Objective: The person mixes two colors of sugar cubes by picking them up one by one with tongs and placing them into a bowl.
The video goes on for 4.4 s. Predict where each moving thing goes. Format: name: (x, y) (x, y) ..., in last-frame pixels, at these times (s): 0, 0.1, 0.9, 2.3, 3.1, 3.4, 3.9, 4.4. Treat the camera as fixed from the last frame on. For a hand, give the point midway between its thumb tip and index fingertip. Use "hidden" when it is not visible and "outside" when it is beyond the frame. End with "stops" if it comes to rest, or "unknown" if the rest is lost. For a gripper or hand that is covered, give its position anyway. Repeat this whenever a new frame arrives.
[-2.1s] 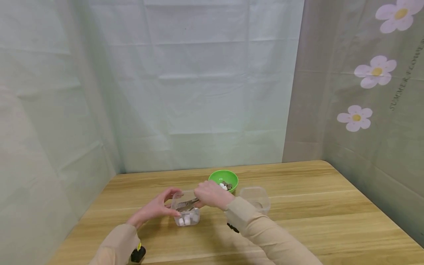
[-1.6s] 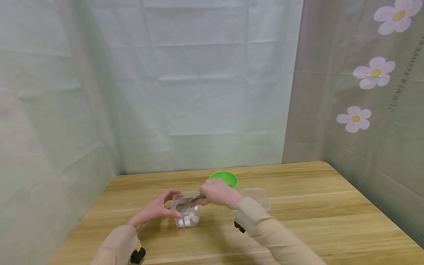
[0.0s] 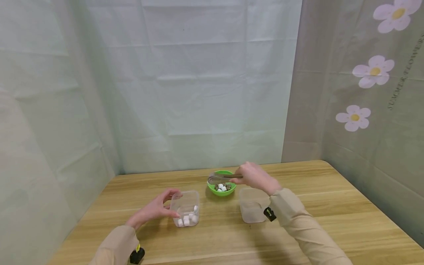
metal tongs: (226, 177) (229, 177) (234, 177) (196, 189) (190, 198) (191, 199) (190, 200) (194, 192)
white sugar cube: (186, 218) (186, 218) (186, 218) (186, 218) hidden hidden hidden (181, 202)
right hand: (228, 184) (229, 183) (234, 181) (201, 192) (192, 199) (191, 200) (192, 199) (198, 195)

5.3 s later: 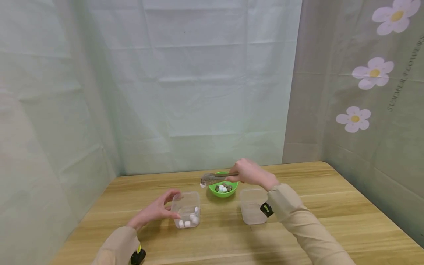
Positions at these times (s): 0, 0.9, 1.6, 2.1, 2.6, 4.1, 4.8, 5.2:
metal tongs: (219, 177) (238, 171) (238, 170) (219, 180) (202, 193) (193, 206) (196, 200) (202, 196)
white sugar cube: (203, 185) (224, 178) (228, 183) (228, 183) (228, 183) (228, 183) hidden hidden
white sugar cube: (181, 224) (181, 224) (181, 224) (181, 224) (181, 224) hidden (183, 213) (188, 207)
right hand: (224, 183) (241, 175) (241, 174) (221, 185) (208, 196) (194, 209) (200, 202) (208, 197)

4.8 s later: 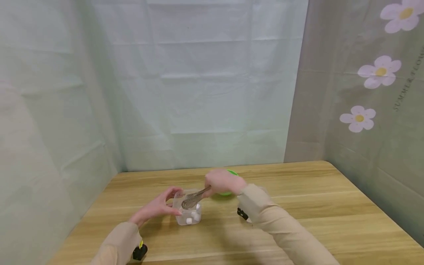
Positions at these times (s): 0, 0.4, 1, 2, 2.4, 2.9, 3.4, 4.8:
metal tongs: (197, 197) (203, 193) (218, 177) (237, 173) (236, 172) (230, 175) (210, 186) (195, 202)
white sugar cube: (184, 208) (189, 203) (201, 185) (223, 182) hidden hidden hidden hidden
right hand: (201, 198) (209, 193) (221, 182) (239, 178) (241, 177) (234, 181) (217, 189) (198, 200)

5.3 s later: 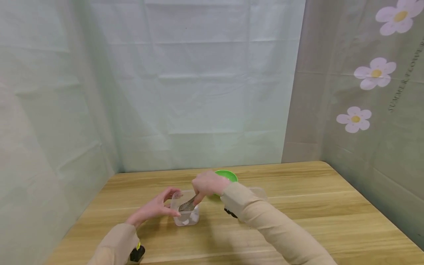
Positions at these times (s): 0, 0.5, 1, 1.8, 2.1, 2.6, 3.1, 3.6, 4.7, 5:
metal tongs: (191, 203) (192, 202) (191, 200) (191, 201) (194, 199) (198, 193) (218, 178) (233, 173) (229, 173) (220, 178)
white sugar cube: (186, 222) (186, 222) (186, 222) (184, 213) (183, 210) (184, 204) (203, 185) (218, 180) (216, 189) (216, 189)
right hand: (193, 203) (194, 201) (192, 199) (194, 200) (199, 198) (203, 195) (220, 182) (233, 177) (232, 178) (221, 182)

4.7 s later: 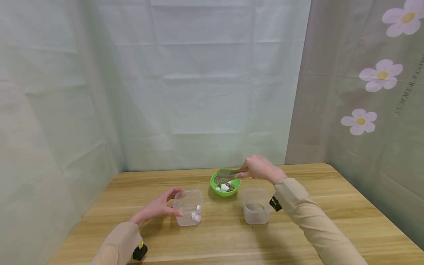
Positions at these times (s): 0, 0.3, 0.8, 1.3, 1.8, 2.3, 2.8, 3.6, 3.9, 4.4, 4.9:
metal tongs: (232, 174) (223, 179) (206, 191) (199, 199) (197, 202) (196, 202) (200, 194) (220, 182) (233, 177) (240, 178) (240, 177)
white sugar cube: (193, 216) (193, 216) (193, 216) (193, 216) (191, 212) (189, 208) (186, 204) (205, 190) (218, 184) (226, 185) hidden
right hand: (234, 179) (224, 183) (210, 193) (202, 198) (196, 201) (197, 200) (205, 197) (226, 186) (235, 181) (242, 182) (243, 182)

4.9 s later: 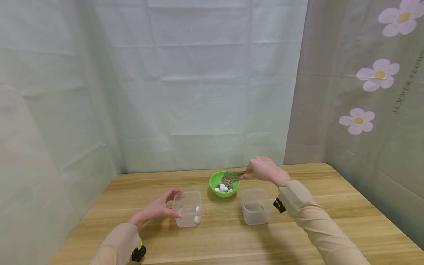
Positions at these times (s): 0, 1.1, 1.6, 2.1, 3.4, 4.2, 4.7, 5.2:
metal tongs: (237, 176) (203, 190) (196, 196) (195, 200) (198, 191) (211, 183) (230, 175) (234, 173)
white sugar cube: (198, 209) (198, 209) hidden hidden (185, 200) (195, 188) (216, 179) (223, 184)
right hand: (240, 181) (207, 192) (194, 192) (190, 195) (200, 195) (213, 187) (229, 178) (235, 178)

